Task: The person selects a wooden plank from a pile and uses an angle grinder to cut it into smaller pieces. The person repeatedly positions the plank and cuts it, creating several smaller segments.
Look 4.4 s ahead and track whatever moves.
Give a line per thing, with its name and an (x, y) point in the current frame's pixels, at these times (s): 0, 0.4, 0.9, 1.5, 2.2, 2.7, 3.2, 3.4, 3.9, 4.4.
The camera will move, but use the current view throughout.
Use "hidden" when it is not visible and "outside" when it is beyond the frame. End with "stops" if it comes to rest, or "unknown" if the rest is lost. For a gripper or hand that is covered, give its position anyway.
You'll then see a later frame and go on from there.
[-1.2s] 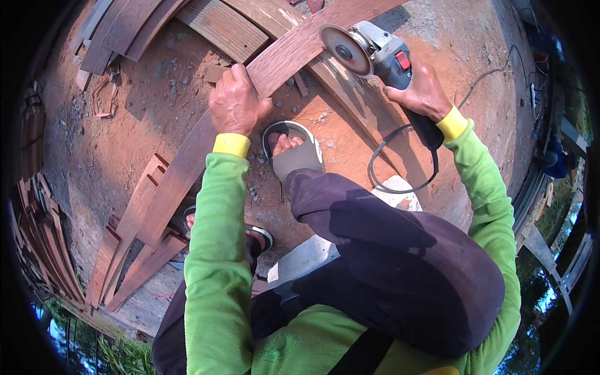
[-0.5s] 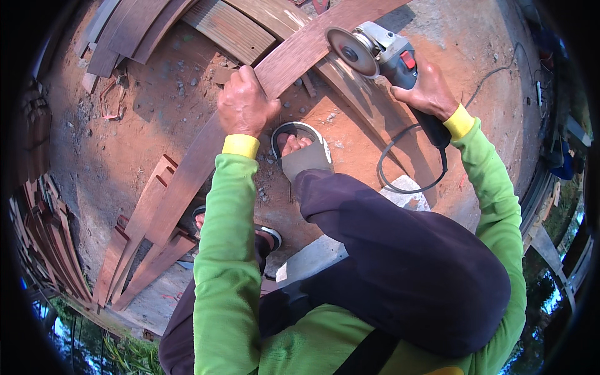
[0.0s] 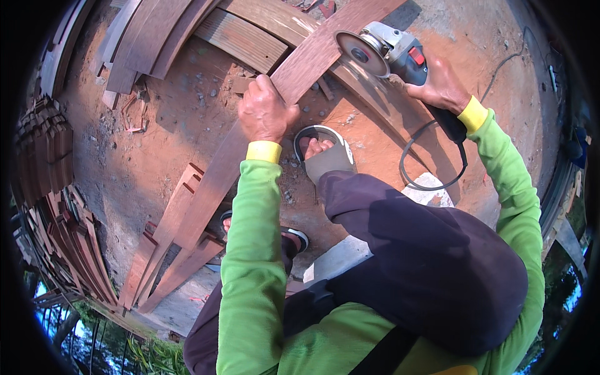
angle grinder: (400, 56) (399, 55) (399, 56) (398, 55) (396, 52) (395, 51) (395, 49) stops

